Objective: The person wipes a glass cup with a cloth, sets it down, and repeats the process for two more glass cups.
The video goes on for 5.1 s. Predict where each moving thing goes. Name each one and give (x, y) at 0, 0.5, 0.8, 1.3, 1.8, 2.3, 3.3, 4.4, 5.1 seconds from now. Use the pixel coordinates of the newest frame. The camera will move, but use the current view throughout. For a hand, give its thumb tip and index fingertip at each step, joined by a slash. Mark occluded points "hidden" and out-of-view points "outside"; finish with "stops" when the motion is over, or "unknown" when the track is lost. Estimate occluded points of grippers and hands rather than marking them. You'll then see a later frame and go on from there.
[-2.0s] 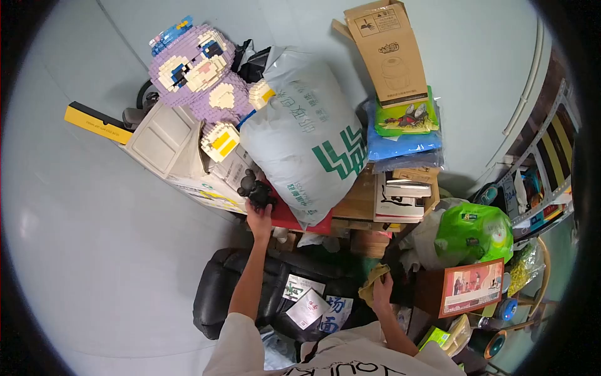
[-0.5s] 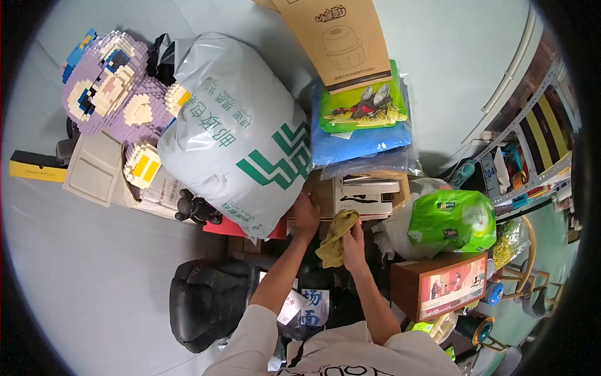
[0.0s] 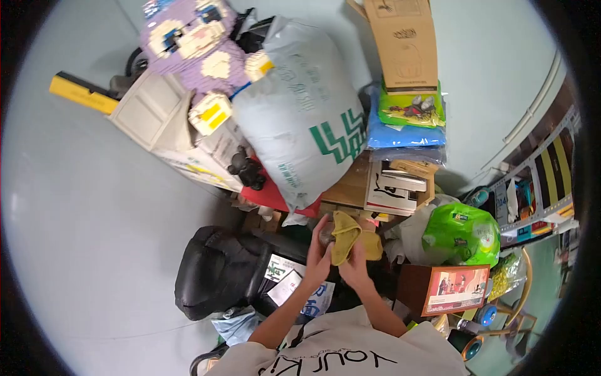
yellow cloth: (349, 237) (296, 264) (278, 282) (248, 312) (259, 307) (248, 310) (244, 335) (247, 327) (276, 324)
clear glass cup: (327, 235) (276, 285) (271, 295) (238, 323) (235, 333) (228, 318) (226, 340) (226, 331) (256, 327)
left hand: (336, 242)/(328, 221) (286, 289)/(272, 270) (261, 288)/(262, 273) (224, 308)/(220, 290) (252, 329)/(233, 322) (227, 317)/(221, 308) (235, 338)/(217, 329) (225, 328)/(222, 319) (263, 330)/(259, 317)
right hand: (337, 247)/(342, 229) (292, 263)/(287, 255) (273, 286)/(275, 274) (245, 310)/(237, 297) (255, 307)/(248, 300) (248, 309)/(242, 302) (244, 331)/(237, 328) (248, 332)/(242, 327) (270, 326)/(265, 324)

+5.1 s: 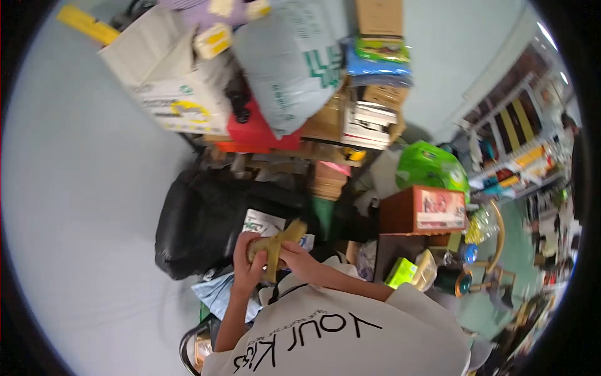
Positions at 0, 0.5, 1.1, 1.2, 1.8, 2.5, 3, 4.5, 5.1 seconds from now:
yellow cloth: (277, 247) (302, 293) (357, 295) (361, 297) (376, 280) (370, 286) (368, 267) (384, 256) (375, 291)
clear glass cup: (257, 250) (290, 290) (364, 271) (377, 265) (395, 257) stops
clear glass cup: hidden hidden hidden hidden hidden hidden (332, 113) (360, 255) (357, 281)
left hand: (266, 249)/(260, 235) (289, 302)/(299, 290) (371, 282)/(371, 261) (381, 277)/(384, 258) (396, 263)/(405, 252) (361, 240)/(362, 236) (335, 120)/(334, 106) (358, 258)/(361, 239) (364, 280)/(368, 268)
right hand: (271, 249)/(264, 250) (304, 287)/(300, 283) (377, 288)/(375, 283) (373, 287)/(379, 280) (389, 272)/(394, 265) (385, 277)/(384, 272) (384, 265)/(377, 260) (405, 253)/(390, 242) (373, 301)/(381, 293)

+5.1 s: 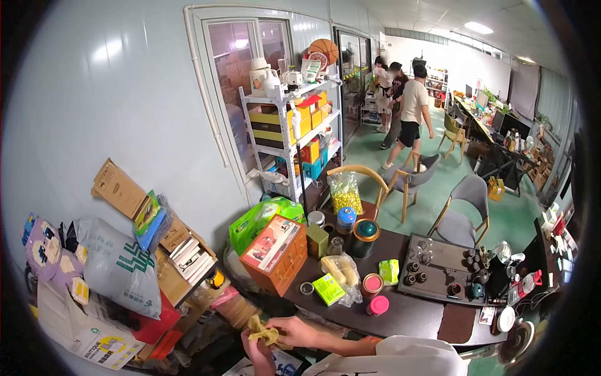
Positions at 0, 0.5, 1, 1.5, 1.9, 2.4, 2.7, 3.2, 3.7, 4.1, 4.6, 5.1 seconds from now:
yellow cloth: (262, 332) (255, 355) (252, 347) (271, 354) (255, 339) (259, 336) (278, 354) (261, 339) (276, 348) (263, 324) (227, 337) (235, 311)
clear glass cup: (254, 338) (247, 357) (244, 350) (249, 351) (250, 341) (250, 340) (259, 348) (256, 342) (255, 335) (225, 337) (239, 350) (238, 333)
left hand: (251, 334)/(252, 326) (240, 348)/(249, 346) (237, 338)/(244, 339) (253, 341)/(241, 338) (266, 342)/(250, 335) (245, 335)/(249, 331) (267, 353)/(251, 336) (249, 335)/(250, 331) (271, 343)/(249, 322) (231, 335)/(225, 326) (229, 344)/(233, 326) (231, 331)/(230, 320)
right hand: (272, 336)/(267, 328) (268, 363)/(265, 359) (261, 360)/(258, 354) (259, 342)/(257, 348) (261, 343)/(259, 342) (267, 351)/(258, 344) (267, 339)/(259, 344) (266, 350)/(256, 342) (268, 322)/(256, 334) (269, 312)/(259, 314) (234, 346)/(230, 337) (237, 311)/(234, 310)

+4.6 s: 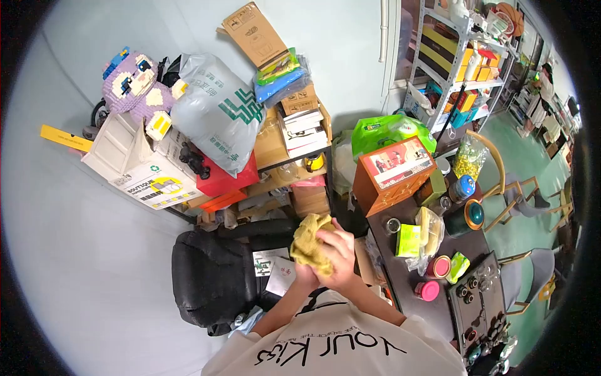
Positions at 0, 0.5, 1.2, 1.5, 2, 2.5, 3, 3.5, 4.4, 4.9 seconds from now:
yellow cloth: (311, 243) (336, 216) (321, 213) (311, 238) (334, 250) (349, 252) (376, 268) (391, 258) (393, 254) (358, 249)
clear glass cup: (306, 258) (319, 239) (324, 254) (311, 255) (322, 256) (336, 242) (361, 245) (387, 224) (397, 224) (396, 224)
left hand: (300, 246)/(318, 228) (315, 235)/(319, 220) (314, 236)/(320, 223) (291, 230)/(311, 224) (326, 239)/(334, 237) (338, 227)/(338, 220) (364, 242)/(363, 237) (393, 232)/(389, 215) (397, 230)/(398, 207) (334, 221)/(326, 210)
right hand: (311, 257)/(315, 244) (338, 218)/(334, 214) (334, 223)/(325, 215) (310, 254)/(314, 239) (348, 254)/(340, 250) (347, 242)/(347, 231) (384, 253)/(381, 248) (405, 245)/(402, 241) (399, 244)/(400, 235) (366, 234)/(362, 234)

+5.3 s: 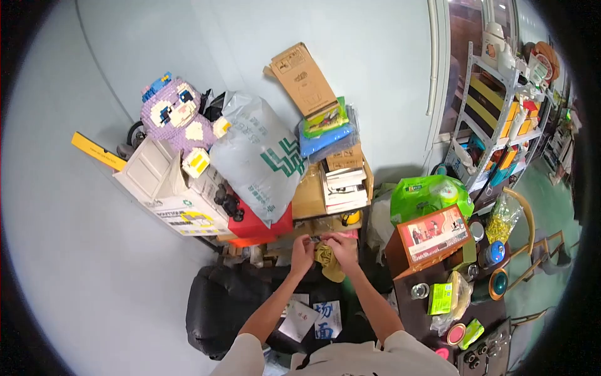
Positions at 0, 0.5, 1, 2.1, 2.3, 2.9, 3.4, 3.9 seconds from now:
yellow cloth: (329, 262) (310, 211) (311, 215) (316, 265) (303, 310) (309, 314) (277, 344) (273, 331)
clear glass cup: hidden hidden hidden (314, 283) (313, 317) (305, 335) hidden hidden
left hand: (315, 243)/(308, 237) (310, 192)/(307, 193) (309, 191)/(302, 193) (303, 274)/(315, 266) (296, 296)/(310, 290) (287, 316)/(295, 307) (280, 316)/(284, 308) (271, 327)/(269, 316)
right hand: (327, 240)/(323, 235) (317, 193)/(312, 191) (318, 190)/(308, 191) (314, 280)/(321, 265) (299, 325)/(302, 315) (320, 326)/(315, 309) (279, 353)/(278, 347) (273, 339)/(280, 326)

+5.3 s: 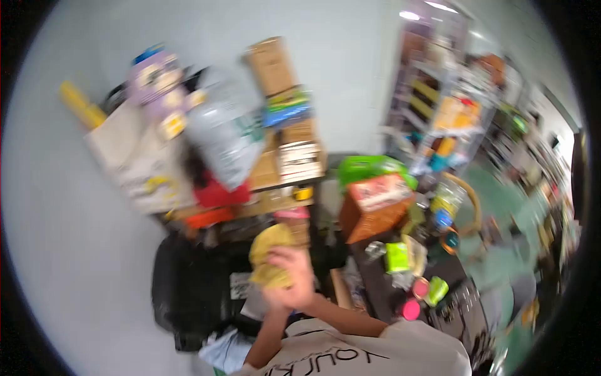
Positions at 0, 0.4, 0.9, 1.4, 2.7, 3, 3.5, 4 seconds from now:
yellow cloth: (270, 256) (324, 240) (325, 237) (319, 263) (300, 296) (300, 289) (299, 307) (326, 297)
clear glass cup: hidden hidden hidden hidden (283, 288) (275, 287) (281, 299) (290, 298)
left hand: (260, 273)/(267, 256) (309, 253)/(306, 240) (318, 245)/(328, 230) (309, 251)/(311, 251) (292, 279)/(292, 277) (287, 280)/(277, 272) (274, 288)/(283, 285) (302, 302)/(293, 281)
right hand: (268, 281)/(271, 256) (328, 246)/(326, 234) (328, 246)/(325, 234) (314, 260)/(322, 245) (314, 292)/(305, 285) (305, 292)/(305, 272) (302, 299)/(294, 291) (316, 280)/(307, 285)

